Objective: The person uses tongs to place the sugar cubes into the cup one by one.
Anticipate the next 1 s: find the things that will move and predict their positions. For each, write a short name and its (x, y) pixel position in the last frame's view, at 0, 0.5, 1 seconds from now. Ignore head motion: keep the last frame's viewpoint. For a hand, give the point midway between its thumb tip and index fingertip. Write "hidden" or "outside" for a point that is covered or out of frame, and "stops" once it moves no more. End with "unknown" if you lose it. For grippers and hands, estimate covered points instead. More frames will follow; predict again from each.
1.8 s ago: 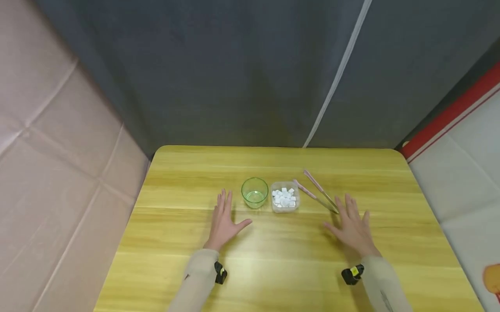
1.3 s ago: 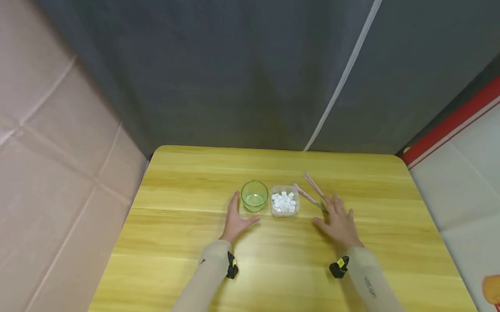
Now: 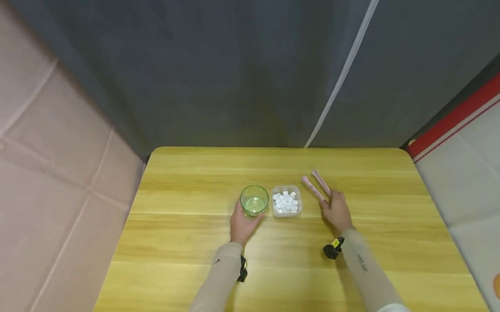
pink-tipped tongs: (320, 191) (320, 194) (306, 200)
right hand: (327, 197) (325, 198) (310, 198)

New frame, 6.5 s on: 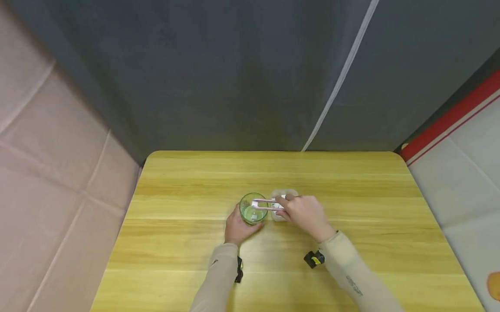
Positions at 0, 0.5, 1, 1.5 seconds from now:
pink-tipped tongs: (273, 205) (282, 199) (301, 204) (293, 208)
right hand: (276, 207) (287, 203) (309, 208) (301, 214)

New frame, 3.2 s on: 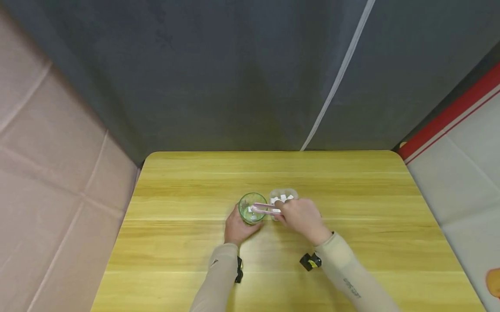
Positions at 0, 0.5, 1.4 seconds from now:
pink-tipped tongs: (270, 209) (276, 204) (296, 209)
white sugar cube: (254, 208) (248, 217) (248, 217)
right hand: (278, 214) (282, 208) (308, 216)

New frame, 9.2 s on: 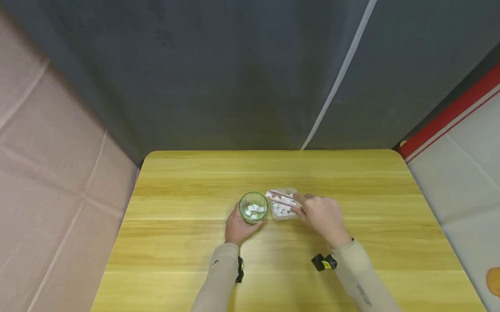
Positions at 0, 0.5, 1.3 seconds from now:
pink-tipped tongs: (287, 200) (273, 208) (299, 205)
white sugar cube: (269, 195) (255, 206) (255, 206)
right hand: (293, 205) (280, 213) (303, 208)

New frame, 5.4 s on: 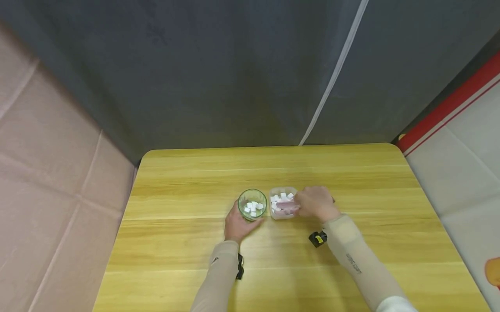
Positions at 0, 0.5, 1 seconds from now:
pink-tipped tongs: (291, 205) (292, 205) (283, 198)
white sugar cube: (279, 205) (278, 205) (265, 198)
right hand: (297, 212) (301, 212) (290, 202)

